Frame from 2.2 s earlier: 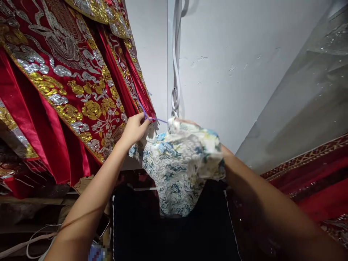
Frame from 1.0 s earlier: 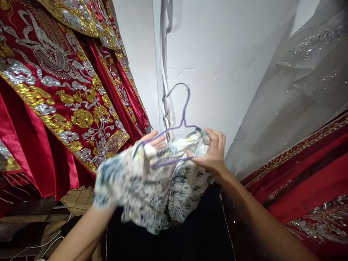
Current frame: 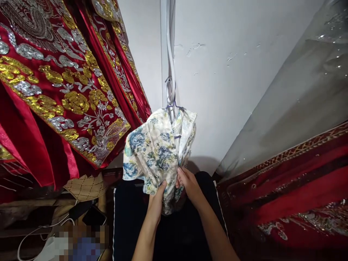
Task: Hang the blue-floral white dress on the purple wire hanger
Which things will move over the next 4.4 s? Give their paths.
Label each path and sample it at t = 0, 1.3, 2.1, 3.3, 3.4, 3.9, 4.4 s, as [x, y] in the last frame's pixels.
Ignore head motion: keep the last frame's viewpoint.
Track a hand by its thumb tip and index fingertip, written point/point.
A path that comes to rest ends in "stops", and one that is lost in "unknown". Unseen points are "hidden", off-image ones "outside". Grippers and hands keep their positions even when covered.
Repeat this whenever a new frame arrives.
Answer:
blue-floral white dress: [162, 156] [168, 151] [172, 150] [185, 191] [186, 201] [168, 175] [172, 166]
left hand: [164, 180]/[159, 171] [172, 172]/[174, 168] [124, 139]/[130, 142] [188, 171]/[194, 166] [184, 171]/[188, 157] [141, 174]/[139, 174] [148, 151]/[143, 155]
right hand: [176, 169]/[176, 179] [178, 119]/[178, 130] [178, 167]/[180, 178] [192, 173]/[175, 178] [180, 196]/[174, 185] [183, 146]/[179, 131] [207, 133]/[206, 135]

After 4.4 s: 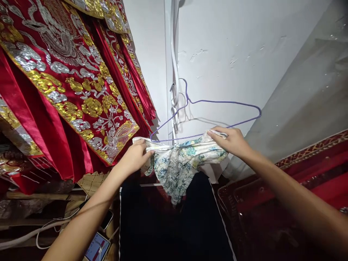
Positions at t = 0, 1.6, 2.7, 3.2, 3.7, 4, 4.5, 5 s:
blue-floral white dress: [177, 165] [197, 190] [170, 157] [174, 154] [165, 158] [163, 157] [174, 152] [176, 156]
purple wire hanger: [196, 117] [175, 133] [174, 107] [173, 122] stops
left hand: [154, 151]/[149, 155] [182, 132]/[177, 128] [132, 135]/[150, 134] [174, 172]/[169, 163] [167, 179]/[160, 166] [162, 178]/[148, 169] [175, 185]/[176, 187] [165, 149]/[163, 139]
right hand: [210, 134]/[209, 136] [200, 203]/[195, 199] [200, 114]/[192, 93] [172, 156]/[159, 139] [171, 170]/[177, 182] [177, 174]/[178, 187] [180, 150]/[178, 160] [174, 126]/[172, 133]

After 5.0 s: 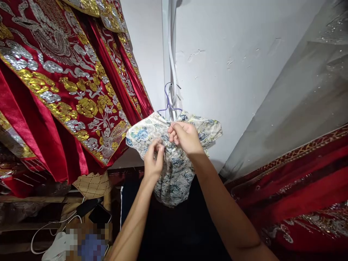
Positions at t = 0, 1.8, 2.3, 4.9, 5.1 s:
blue-floral white dress: [173, 156] [176, 202] [165, 173] [168, 157] [165, 154]
purple wire hanger: [170, 115] [170, 115] [170, 115] [189, 112] [174, 118]
left hand: [162, 149]/[160, 139] [168, 175]/[171, 183] [140, 168]/[135, 177] [130, 152]/[147, 148] [155, 170]/[152, 161]
right hand: [171, 126]/[169, 133] [177, 186]/[178, 187] [189, 138]/[179, 132] [203, 136]/[208, 114] [196, 136]/[195, 115]

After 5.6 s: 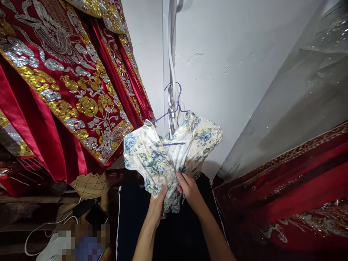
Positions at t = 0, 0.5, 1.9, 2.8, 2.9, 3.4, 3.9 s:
blue-floral white dress: [170, 159] [165, 161] [167, 154] [174, 155] [177, 158] [184, 188] [172, 170]
left hand: [165, 185]/[162, 176] [166, 186]/[157, 175] [175, 185]/[178, 187] [129, 153]/[133, 158] [142, 161]/[144, 165] [185, 172]/[190, 172] [160, 172]/[155, 181]
right hand: [178, 172]/[182, 186] [176, 183]/[180, 190] [189, 119]/[186, 125] [180, 171]/[181, 178] [188, 169]/[189, 176] [187, 163]/[171, 173] [180, 131]/[177, 130]

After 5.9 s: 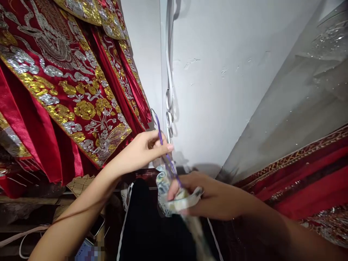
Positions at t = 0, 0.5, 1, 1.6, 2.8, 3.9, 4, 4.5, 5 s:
blue-floral white dress: [177, 203] [133, 211] [163, 152] [158, 162] [167, 159] [161, 159] [165, 163] [171, 171] [170, 191]
purple wire hanger: [166, 156] [146, 160] [169, 109] [163, 126] stops
left hand: [171, 143]/[166, 148] [142, 125]/[137, 151] [123, 164]/[140, 159] [156, 179]/[150, 171] [164, 180]/[163, 184] [111, 153]/[114, 154] [122, 161]/[125, 163] [165, 175]/[163, 177] [152, 164]/[168, 166]
right hand: [182, 211]/[174, 203] [171, 167]/[163, 143] [191, 125]/[186, 112] [178, 166]/[177, 170] [166, 136]/[164, 141] [170, 179]/[169, 186] [172, 182]/[171, 188] [176, 172]/[171, 176] [168, 179]/[169, 178]

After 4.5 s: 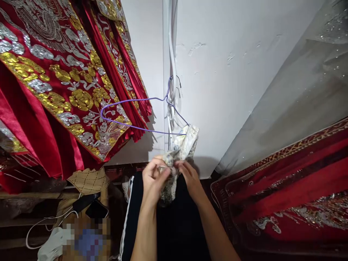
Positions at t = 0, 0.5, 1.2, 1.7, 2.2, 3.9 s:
blue-floral white dress: [174, 163] [174, 182] [167, 167] [165, 164] [168, 165] [168, 171]
purple wire hanger: [155, 115] [155, 115] [155, 115] [155, 115] [155, 115] [146, 129]
left hand: [169, 167]/[166, 169] [155, 156]/[171, 159] [140, 162]/[138, 166] [137, 142]/[138, 143] [145, 132]/[147, 132] [149, 113]/[148, 114]
right hand: [179, 164]/[174, 168] [171, 171]/[172, 170] [187, 134]/[186, 136] [187, 137]/[190, 141] [188, 141]/[186, 144] [164, 146]/[162, 144]

